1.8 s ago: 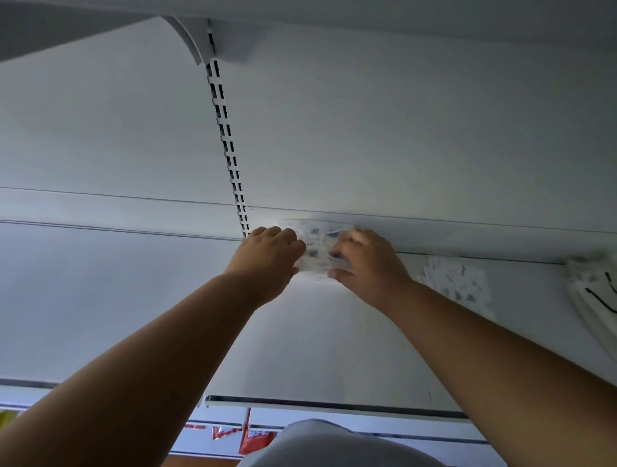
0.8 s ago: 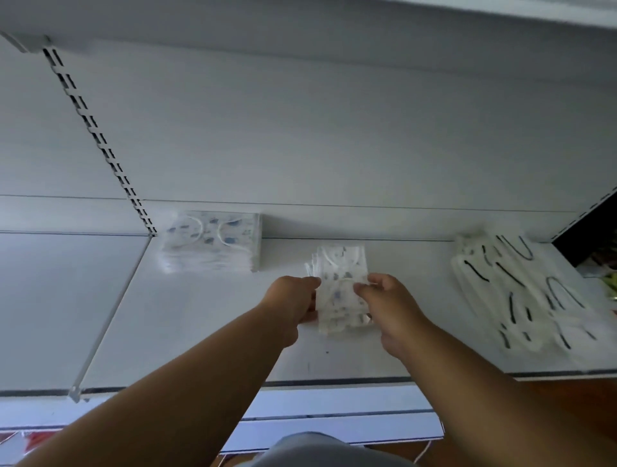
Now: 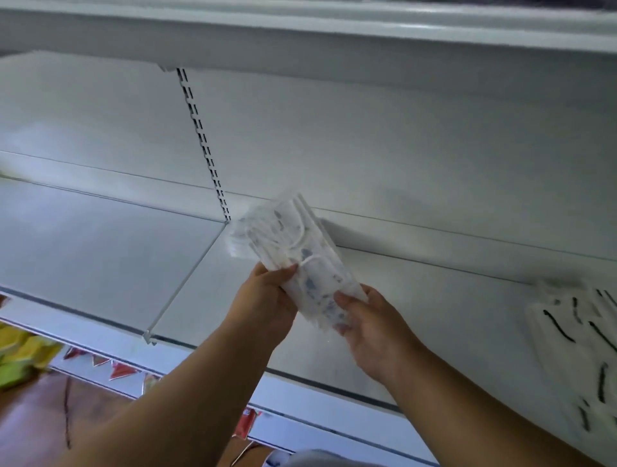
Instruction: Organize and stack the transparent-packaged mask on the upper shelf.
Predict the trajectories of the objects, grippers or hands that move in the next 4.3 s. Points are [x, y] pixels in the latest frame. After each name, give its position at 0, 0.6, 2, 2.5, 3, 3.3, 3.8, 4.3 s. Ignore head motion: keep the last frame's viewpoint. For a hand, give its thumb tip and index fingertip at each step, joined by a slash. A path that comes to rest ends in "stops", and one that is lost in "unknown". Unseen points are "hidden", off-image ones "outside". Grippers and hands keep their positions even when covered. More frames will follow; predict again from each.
bunch of patterned masks in clear wrappers: [302, 260] [265, 282] [272, 221] [275, 228] stops
left hand: [296, 270]/[299, 247] [232, 283]/[236, 260] [230, 211]/[236, 211] [254, 245]/[268, 223] [262, 241]/[277, 212] [264, 242]/[272, 210] [265, 248]/[278, 214] [248, 225]/[264, 219]
right hand: [332, 294]/[336, 284] [289, 292]/[300, 275] [309, 229]/[307, 230] [285, 257]/[296, 239] [276, 239]/[291, 223] [285, 249]/[295, 220] [290, 254]/[293, 231] [289, 236]/[294, 232]

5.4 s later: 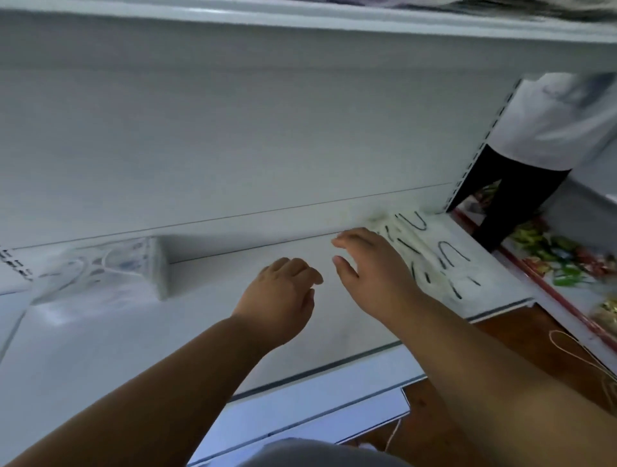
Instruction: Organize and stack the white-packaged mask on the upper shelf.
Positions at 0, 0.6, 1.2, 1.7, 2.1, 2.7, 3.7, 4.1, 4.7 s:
bunch of white masks with black loops: [410, 260] [410, 260] [384, 280] [360, 279] [317, 281] [302, 273] [300, 280] [296, 271] [289, 264]
left hand: [307, 289]/[320, 279] [388, 267]/[380, 267] [390, 272]/[380, 271] [360, 266]/[355, 265] [316, 288]/[295, 268] [281, 282]/[267, 266] [285, 285]/[265, 266] [277, 272]/[262, 258] [265, 298]/[254, 269]
right hand: [337, 259]/[336, 243] [417, 262]/[417, 246] [413, 269]/[402, 257] [371, 262]/[370, 260] [330, 261]/[331, 271] [319, 269]/[317, 266] [320, 284]/[317, 275] [324, 276]/[318, 275] [331, 249]/[326, 245]

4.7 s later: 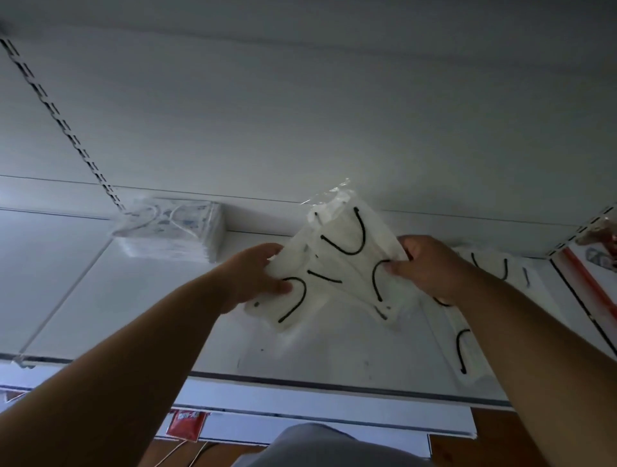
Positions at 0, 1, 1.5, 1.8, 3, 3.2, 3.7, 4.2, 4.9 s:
bunch of white masks with black loops: [333, 265] [334, 263] [329, 267] [333, 265] [334, 276] [340, 284] [338, 287] [320, 290] [327, 269]
left hand: [295, 293]/[295, 260] [289, 257]/[291, 243] [292, 265]/[293, 262] [288, 267]/[279, 276] [283, 304]/[292, 303] [279, 315]/[287, 313] [299, 302]/[303, 302] [276, 296]/[289, 307] [301, 278]/[301, 287]
right hand: [380, 264]/[376, 259] [370, 274]/[363, 265] [367, 261]/[366, 256] [371, 265]/[364, 258] [367, 285]/[363, 274] [385, 286]/[379, 276] [359, 291]/[356, 285] [341, 301]/[335, 297] [354, 287]/[355, 291]

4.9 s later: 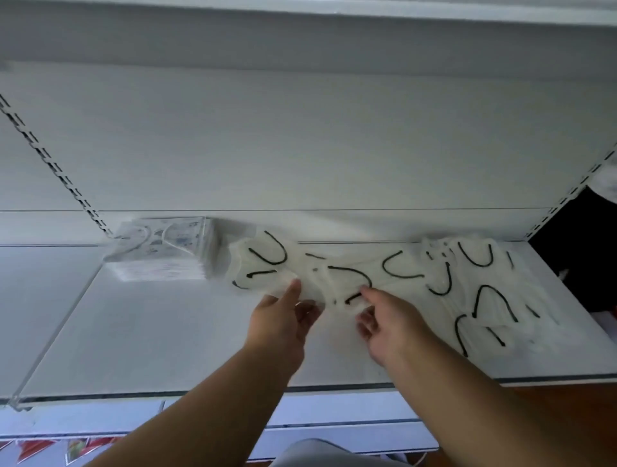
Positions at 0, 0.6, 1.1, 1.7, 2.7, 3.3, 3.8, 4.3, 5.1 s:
bunch of white masks with black loops: [326, 272] [338, 255] [337, 255] [320, 292] [305, 308] [319, 295] [314, 278] [329, 275] [311, 279]
left hand: [302, 284]/[303, 292] [268, 272]/[276, 277] [297, 285]/[291, 270] [285, 308]/[276, 288] [289, 303]/[285, 286] [289, 303]/[281, 284] [264, 293]/[258, 279] [280, 274]/[276, 275] [277, 296]/[268, 271]
right hand: [354, 286]/[355, 291] [352, 271]/[353, 264] [342, 275]/[353, 281] [354, 290]/[359, 270] [284, 280]/[303, 264] [304, 244]/[304, 246] [411, 207]/[399, 207] [380, 272]/[374, 264] [350, 284]/[358, 262]

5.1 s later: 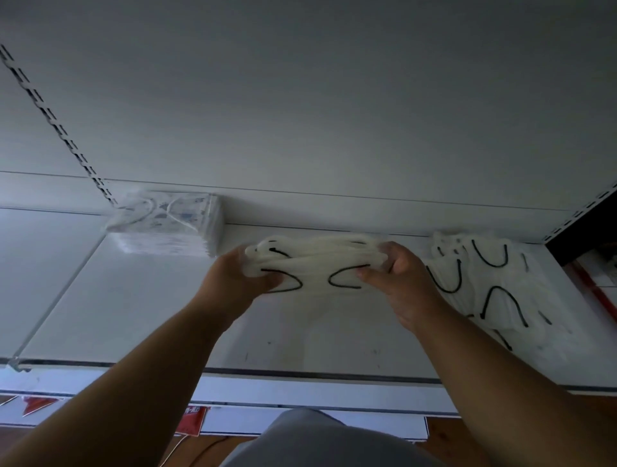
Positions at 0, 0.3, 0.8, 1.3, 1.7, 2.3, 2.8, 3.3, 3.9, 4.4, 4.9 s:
bunch of white masks with black loops: [316, 266] [318, 270] [318, 275] [322, 246] [320, 242] stops
bunch of white masks with black loops: [494, 284] [494, 284] [494, 284] [494, 284] [494, 284] [494, 284] [494, 284] [494, 284] [497, 300] [471, 270] [360, 267]
left hand: [280, 280]/[273, 254] [281, 269]/[272, 248] [271, 265]/[264, 254] [282, 239]/[264, 231] [298, 253]/[282, 233] [306, 267]/[293, 235] [377, 285]/[373, 268] [450, 279]/[441, 278] [465, 294]/[444, 282] [434, 279]/[422, 288] [314, 288]/[308, 273]
right hand: [356, 274]/[367, 252] [359, 264]/[371, 257] [358, 266]/[367, 265] [363, 239]/[366, 248] [335, 266]/[359, 228] [333, 272]/[351, 238] [403, 280]/[413, 266] [491, 295]/[488, 297] [500, 276]/[504, 266] [476, 269]/[477, 264] [411, 273]/[417, 272]

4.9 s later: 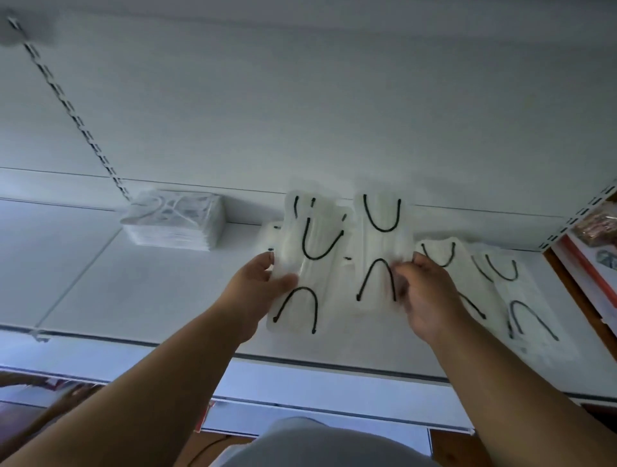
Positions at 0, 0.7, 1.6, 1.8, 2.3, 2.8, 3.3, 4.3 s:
bunch of white masks with black loops: [337, 260] [309, 261] [307, 273] [309, 251] [303, 254] [300, 290] [289, 267] [307, 284]
left hand: [297, 279]/[293, 266] [275, 268]/[282, 266] [277, 280]/[286, 278] [258, 267]/[261, 263] [247, 238]/[277, 242] [278, 287]/[285, 278] [292, 267]/[291, 255] [256, 278]/[256, 284]
right hand: [391, 269]/[396, 268] [336, 266]/[336, 251] [336, 251]/[334, 241] [363, 235]/[360, 225] [343, 264]/[345, 259] [339, 289]/[341, 281] [309, 280]/[324, 268] [365, 288]/[362, 278]

